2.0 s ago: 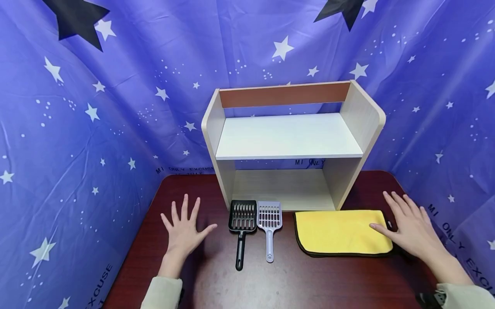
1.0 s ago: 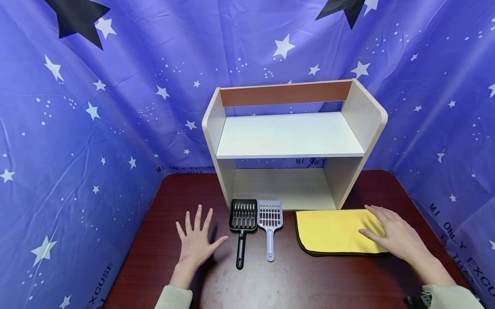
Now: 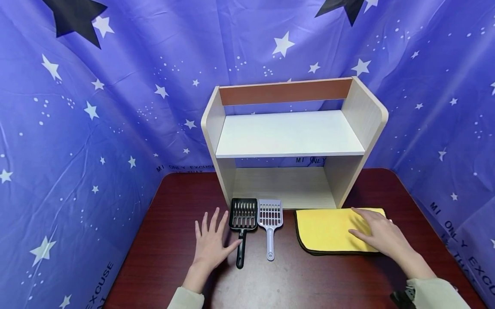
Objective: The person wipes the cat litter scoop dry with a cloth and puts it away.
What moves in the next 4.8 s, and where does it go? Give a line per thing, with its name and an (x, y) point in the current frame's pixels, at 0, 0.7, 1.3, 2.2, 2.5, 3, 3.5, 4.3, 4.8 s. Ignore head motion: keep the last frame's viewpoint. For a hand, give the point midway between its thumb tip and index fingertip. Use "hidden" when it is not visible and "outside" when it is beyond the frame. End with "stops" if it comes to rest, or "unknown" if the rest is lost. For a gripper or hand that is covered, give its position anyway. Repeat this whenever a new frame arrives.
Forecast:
yellow cloth with black edging: (343, 231) (343, 231) (343, 231) (343, 231) (343, 231) (343, 231) (342, 231) (333, 230) (332, 228)
left hand: (237, 228) (247, 230) (255, 233) (271, 240) (272, 241) (271, 244) stops
right hand: (356, 220) (350, 221) (348, 220) (345, 218) (344, 217) (344, 217) (346, 219) (347, 219) (344, 212)

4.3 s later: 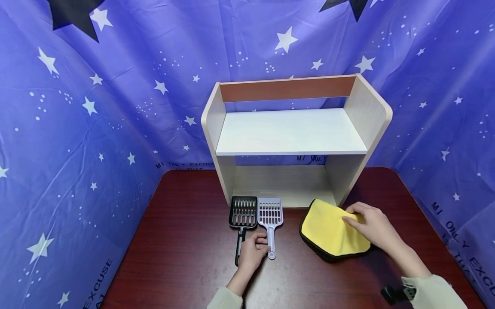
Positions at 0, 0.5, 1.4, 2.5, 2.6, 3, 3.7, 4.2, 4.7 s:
lavender cat litter scoop: (270, 220) (270, 220) (270, 217) (282, 224) (283, 226) stops
yellow cloth with black edging: (334, 230) (333, 228) (322, 226) (311, 234) (311, 237) (309, 238) (307, 236) stops
left hand: (272, 244) (268, 244) (265, 234) (263, 233) (266, 234) (270, 235) (275, 238) (274, 238) (271, 238)
right hand: (348, 219) (345, 212) (333, 211) (314, 219) (312, 219) (310, 220) (313, 218) (317, 215) (319, 214)

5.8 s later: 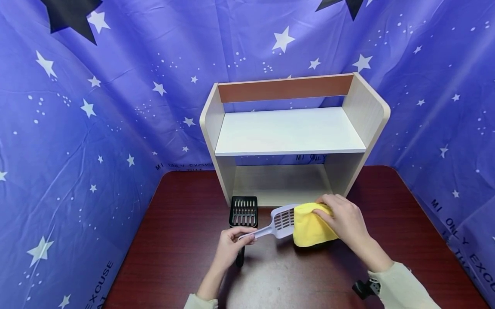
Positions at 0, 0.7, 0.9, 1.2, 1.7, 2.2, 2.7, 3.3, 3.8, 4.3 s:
lavender cat litter scoop: (279, 224) (280, 226) (281, 226) (282, 226) (280, 225) (279, 224) (276, 223) (284, 238) (282, 236) (280, 234)
yellow cloth with black edging: (312, 226) (300, 232) (300, 232) (301, 232) (304, 229) (309, 228) (320, 220) (305, 218) (292, 224) (298, 224)
left hand: (257, 235) (266, 234) (267, 235) (268, 236) (265, 235) (261, 235) (251, 234) (256, 238) (255, 233) (251, 231)
right hand: (320, 209) (306, 215) (306, 215) (309, 213) (314, 211) (319, 210) (328, 202) (313, 204) (290, 223) (295, 222)

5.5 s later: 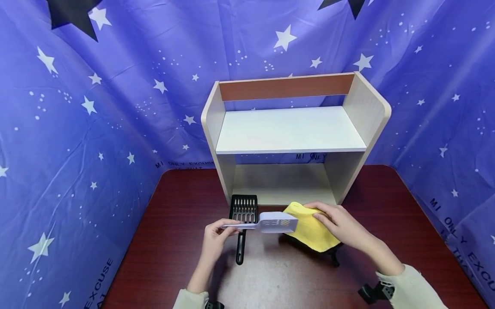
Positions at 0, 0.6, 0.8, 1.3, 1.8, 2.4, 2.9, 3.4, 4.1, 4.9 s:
lavender cat litter scoop: (270, 224) (279, 231) (280, 232) (281, 233) (276, 229) (267, 221) (265, 219) (277, 225) (275, 228) (270, 222)
yellow cloth with black edging: (312, 228) (299, 219) (296, 219) (294, 221) (300, 225) (307, 229) (310, 229) (306, 217) (282, 213) (296, 216)
left hand: (240, 226) (248, 230) (250, 230) (251, 229) (247, 227) (239, 224) (237, 223) (247, 227) (249, 226) (244, 223)
right hand: (312, 212) (301, 210) (298, 211) (294, 218) (297, 218) (304, 216) (309, 215) (308, 205) (289, 218) (303, 214)

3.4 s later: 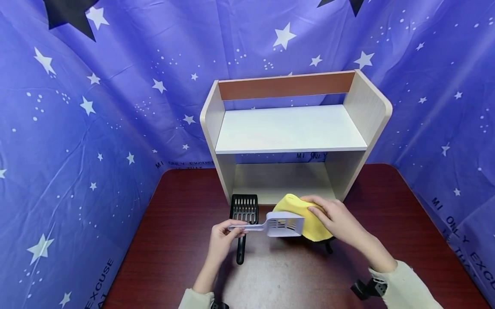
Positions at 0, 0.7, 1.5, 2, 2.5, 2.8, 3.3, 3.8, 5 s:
lavender cat litter scoop: (277, 225) (276, 228) (270, 222) (266, 217) (273, 222) (278, 226) (279, 232) (277, 229) (267, 218)
yellow cloth with black edging: (306, 217) (282, 213) (297, 216) (305, 221) (308, 216) (299, 212) (284, 217) (292, 218) (311, 227)
left hand: (247, 227) (249, 226) (244, 223) (239, 222) (244, 224) (250, 226) (253, 227) (251, 225) (239, 220)
right hand: (308, 205) (289, 218) (303, 214) (310, 212) (314, 206) (307, 207) (297, 217) (302, 218) (319, 216)

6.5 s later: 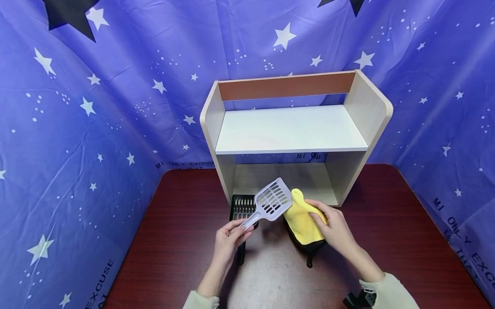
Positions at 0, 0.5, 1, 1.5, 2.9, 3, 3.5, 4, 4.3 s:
lavender cat litter scoop: (268, 205) (271, 206) (275, 210) (271, 207) (276, 212) (274, 212) (271, 209) (274, 206) (269, 204)
yellow cloth with black edging: (305, 221) (305, 216) (304, 214) (298, 226) (304, 218) (301, 220) (297, 229) (291, 241) (294, 240)
left hand: (250, 225) (256, 228) (271, 236) (273, 236) (275, 240) (275, 239) (274, 236) (276, 234) (272, 232)
right hand: (313, 208) (315, 203) (309, 205) (301, 217) (309, 209) (307, 212) (300, 222) (291, 233) (298, 228)

